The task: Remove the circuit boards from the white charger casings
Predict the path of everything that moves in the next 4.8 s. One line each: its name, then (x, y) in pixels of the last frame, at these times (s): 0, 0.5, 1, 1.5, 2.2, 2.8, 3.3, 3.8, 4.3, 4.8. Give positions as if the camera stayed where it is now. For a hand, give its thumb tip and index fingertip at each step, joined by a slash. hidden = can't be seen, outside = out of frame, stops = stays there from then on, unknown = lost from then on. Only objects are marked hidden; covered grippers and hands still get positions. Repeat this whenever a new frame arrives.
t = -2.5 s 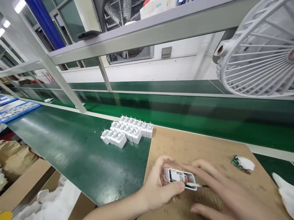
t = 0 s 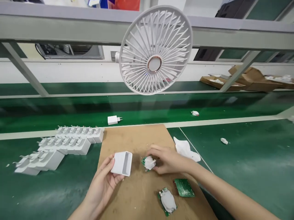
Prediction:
white charger casing: (122, 163) (119, 164) (125, 166) (127, 176) (126, 193) (126, 192) stops
green circuit board with white paste: (149, 163) (144, 154) (152, 159) (137, 199) (138, 191) (137, 189) (135, 189) (135, 190) stops
thin metal tool with white wrapped end: hidden (149, 156) (164, 163) (164, 203) (153, 209) (146, 209) (144, 212) (143, 213) (143, 212) (146, 214)
left hand: (117, 160)/(117, 155) (112, 159)/(114, 153) (119, 168)/(119, 152) (114, 161)/(126, 172) (118, 167)/(123, 186) (119, 167)/(120, 187) (118, 167)/(120, 186) (118, 166)/(120, 185) (119, 167)/(122, 183) (119, 166)/(121, 186)
right hand: (158, 165)/(147, 159) (145, 161)/(149, 154) (157, 162)/(152, 153) (146, 217)/(133, 183) (148, 190)/(143, 182) (147, 186)/(144, 185) (148, 186)/(143, 185) (148, 188)/(142, 184) (149, 186)/(143, 186) (137, 208)/(131, 179)

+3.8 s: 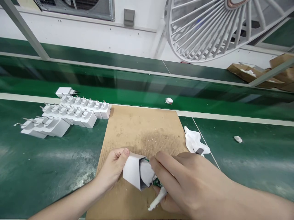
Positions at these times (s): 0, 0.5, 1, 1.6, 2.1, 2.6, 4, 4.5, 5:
white charger casing: (135, 171) (134, 171) (134, 171) (137, 177) (137, 157) (138, 160) (139, 169) (140, 169) (136, 160)
green circuit board with white paste: (148, 173) (147, 173) (147, 173) (138, 181) (137, 160) (137, 162) (138, 173) (140, 171) (135, 161)
green circuit board with white paste: (169, 101) (169, 101) (169, 101) (169, 101) (169, 101) (144, 118) (147, 133) stops
thin metal tool with white wrapped end: (158, 199) (158, 197) (167, 205) (159, 190) (154, 93) hidden (180, 202) (189, 203) (227, 185)
left hand: (130, 147)/(128, 163) (131, 147)/(131, 162) (131, 146)/(129, 164) (125, 143)/(136, 150) (138, 162)/(142, 147) (138, 165)/(138, 148) (145, 177)/(140, 158) (143, 177)/(139, 158) (142, 165)/(139, 152)
right hand: (166, 176)/(156, 169) (167, 174)/(157, 171) (155, 195)/(147, 164) (141, 179)/(136, 166) (147, 99)/(149, 92) (143, 121)/(146, 118) (158, 181)/(143, 176) (161, 186)/(147, 184) (179, 160)/(167, 170)

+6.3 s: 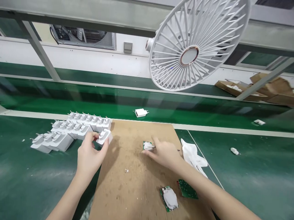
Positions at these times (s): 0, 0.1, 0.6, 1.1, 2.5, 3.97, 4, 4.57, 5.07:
white charger casing: (105, 137) (115, 144) (127, 155) (129, 155) (130, 183) (130, 182) (130, 182) (130, 185) (129, 191)
green circuit board with white paste: (148, 147) (147, 147) (148, 147) (158, 153) (148, 183) (146, 183) (146, 183) (145, 188) (134, 194)
thin metal tool with white wrapped end: (172, 151) (171, 150) (174, 155) (178, 165) (162, 198) (157, 198) (156, 198) (172, 211) (162, 168)
left hand: (107, 139)/(101, 138) (114, 140)/(105, 139) (122, 148)/(121, 140) (123, 148)/(125, 142) (127, 157)/(123, 179) (127, 156)/(125, 179) (127, 156)/(126, 178) (127, 157)/(123, 179) (129, 157)/(129, 181)
right hand: (145, 148)/(150, 140) (143, 150)/(149, 141) (147, 151)/(152, 148) (164, 159)/(157, 147) (167, 185)/(150, 173) (162, 188)/(157, 187) (162, 187)/(158, 187) (156, 202)/(147, 175) (147, 210)/(138, 179)

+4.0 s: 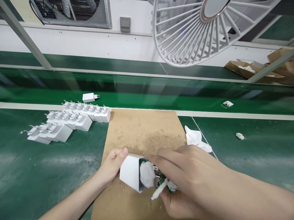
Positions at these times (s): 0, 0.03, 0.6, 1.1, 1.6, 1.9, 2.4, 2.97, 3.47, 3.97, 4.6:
white charger casing: (132, 172) (132, 172) (130, 175) (127, 182) (126, 163) (119, 160) (121, 158) (122, 158) (123, 158) (124, 162) (125, 165)
green circuit board with white paste: (149, 174) (149, 174) (148, 178) (136, 184) (138, 165) (133, 163) (134, 160) (135, 160) (135, 160) (139, 166) (139, 169)
thin metal tool with white wrapped end: (160, 189) (160, 189) (180, 207) (167, 158) (162, 176) (175, 155) (150, 156) (142, 155) (139, 154) (140, 160) (180, 177)
left hand: (128, 146)/(127, 167) (128, 146)/(127, 167) (127, 147)/(124, 168) (130, 147)/(131, 170) (131, 169)/(141, 149) (135, 166)/(139, 152) (136, 163)/(139, 151) (138, 163)/(140, 152) (138, 162)/(139, 151) (141, 169)/(141, 155) (141, 174)/(142, 156)
right hand: (166, 178)/(161, 177) (166, 178)/(162, 177) (161, 195)/(150, 167) (150, 201)/(139, 171) (145, 166)/(138, 157) (160, 155)/(146, 150) (163, 158)/(149, 156) (161, 158)/(149, 158) (157, 158)/(146, 158) (156, 165)/(151, 170) (185, 172)/(172, 170)

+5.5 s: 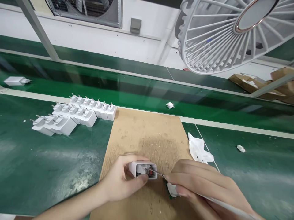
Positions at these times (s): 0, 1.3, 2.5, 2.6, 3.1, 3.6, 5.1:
white charger casing: (144, 170) (173, 103) (173, 100) stops
white charger casing: (111, 112) (111, 112) (142, 152) (145, 152) (147, 163) (141, 172) (141, 174)
green circuit board with white paste: (170, 105) (170, 105) (193, 163) (195, 170) (180, 183) (180, 176) (167, 173)
thin metal tool with white wrapped end: (202, 196) hidden (206, 175) (210, 184) (195, 187) (204, 191) (180, 202)
left hand: (148, 176)/(150, 164) (119, 116)/(111, 105) (137, 142)/(137, 134) (140, 152)/(140, 136) (135, 148)/(145, 153) (134, 142)/(132, 169) (137, 143)/(133, 166)
right hand: (174, 180)/(162, 180) (168, 108)/(169, 105) (189, 169)/(182, 152) (188, 175)/(183, 157) (176, 192)/(168, 170) (178, 183)/(173, 162) (174, 184)/(160, 168)

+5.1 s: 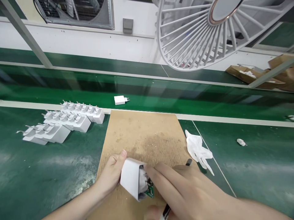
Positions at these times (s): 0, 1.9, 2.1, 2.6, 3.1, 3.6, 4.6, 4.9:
white charger casing: (133, 178) (134, 170) (136, 171) (136, 178) (139, 177) (139, 177) (136, 176) (133, 165)
green circuit board with white paste: (146, 182) (134, 172) (137, 174) (136, 180) (141, 179) (140, 181) (138, 180) (134, 167)
thin metal tool with white wrapped end: (167, 210) hidden (186, 195) (177, 196) (206, 206) (196, 215) (185, 213) (231, 182)
left hand: (127, 147)/(126, 171) (137, 174)/(137, 158) (139, 178)/(139, 160) (141, 180)/(141, 165) (144, 181)/(142, 166) (142, 182)/(141, 165) (143, 183)/(142, 169) (137, 170)/(133, 152)

